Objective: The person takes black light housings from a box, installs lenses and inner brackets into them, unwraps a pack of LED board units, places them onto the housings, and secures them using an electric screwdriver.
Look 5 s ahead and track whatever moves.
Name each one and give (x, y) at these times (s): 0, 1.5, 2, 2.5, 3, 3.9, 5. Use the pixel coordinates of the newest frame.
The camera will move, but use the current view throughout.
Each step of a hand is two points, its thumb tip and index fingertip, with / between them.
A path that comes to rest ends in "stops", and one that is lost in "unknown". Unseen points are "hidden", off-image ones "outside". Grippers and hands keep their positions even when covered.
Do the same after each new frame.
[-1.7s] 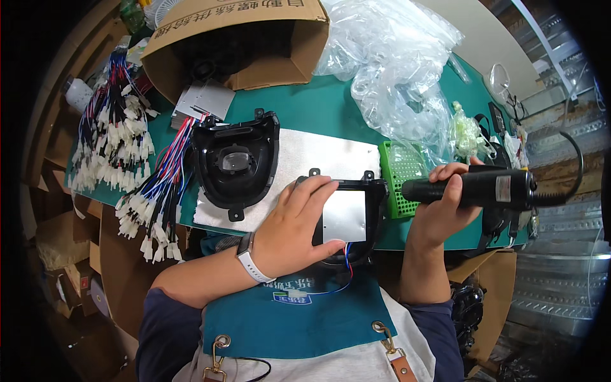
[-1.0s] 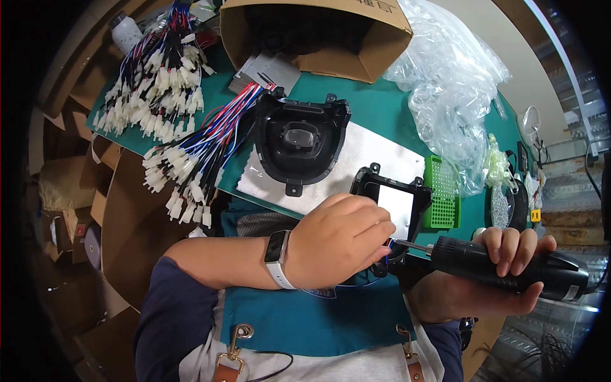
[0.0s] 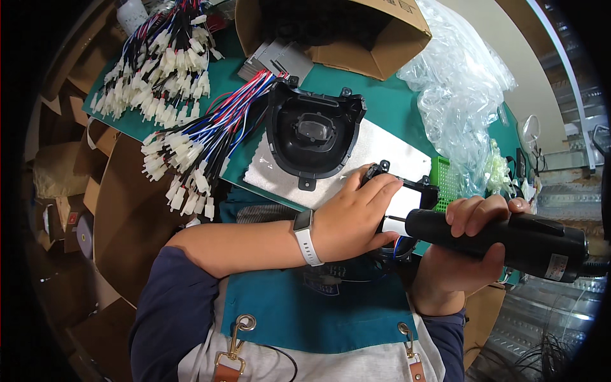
black electric screwdriver: (496, 240) (502, 318) (517, 286) (511, 291) (515, 299) (511, 205) (526, 247)
black light housing with LED board fitted: (397, 210) (179, 238) (173, 246) (160, 258) hidden hidden hidden
black light housing with lens: (313, 132) (313, 132) (313, 132) (313, 132) (356, 176) (333, 177) (348, 176)
silver LED board with wires: (283, 60) (283, 60) (283, 60) (283, 60) (283, 60) (299, 54) (360, 175)
left hand: (390, 238)/(400, 184) (181, 246)/(201, 198) (163, 237)/(164, 243) (125, 148)/(107, 131) (342, 236)/(348, 227) (290, 77)/(317, 43) (360, 206)/(378, 159)
right hand: (502, 249)/(515, 193) (517, 347)/(526, 325) (530, 308)/(543, 270) (521, 311)/(540, 277) (518, 324)/(540, 287) (497, 200)/(506, 180) (534, 252)/(546, 201)

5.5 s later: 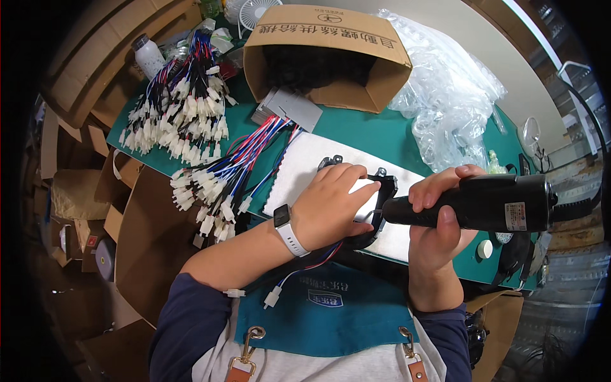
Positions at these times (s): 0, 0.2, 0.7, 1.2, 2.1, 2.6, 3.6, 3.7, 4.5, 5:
black electric screwdriver: (473, 203) (462, 204) (460, 173) (470, 192) (458, 147) (432, 128) (419, 126) (398, 120) (417, 118) (514, 218)
black light housing with lens: (353, 204) (354, 204) (350, 204) (351, 202) (345, 205) (322, 205) (323, 217) (322, 220) (326, 207) (354, 219)
silver LED board with wires: (358, 198) (357, 198) (359, 199) (360, 199) (358, 203) (346, 204) (342, 214) (342, 213) (347, 210) (371, 212)
left hand: (364, 226)/(380, 185) (365, 223)/(380, 187) (365, 227)/(379, 190) (369, 225)/(382, 187) (364, 225)/(381, 188) (350, 225)/(363, 182) (351, 223)/(361, 187) (348, 214)/(352, 193) (347, 223)/(359, 187) (364, 235)/(372, 184)
right hand: (443, 207)/(462, 164) (416, 208)/(444, 165) (410, 193)/(420, 144) (417, 208)/(440, 155) (408, 177)/(416, 124) (405, 162)/(410, 119) (391, 186)/(407, 134) (376, 187)/(398, 128) (390, 188)/(393, 128) (504, 212)/(514, 192)

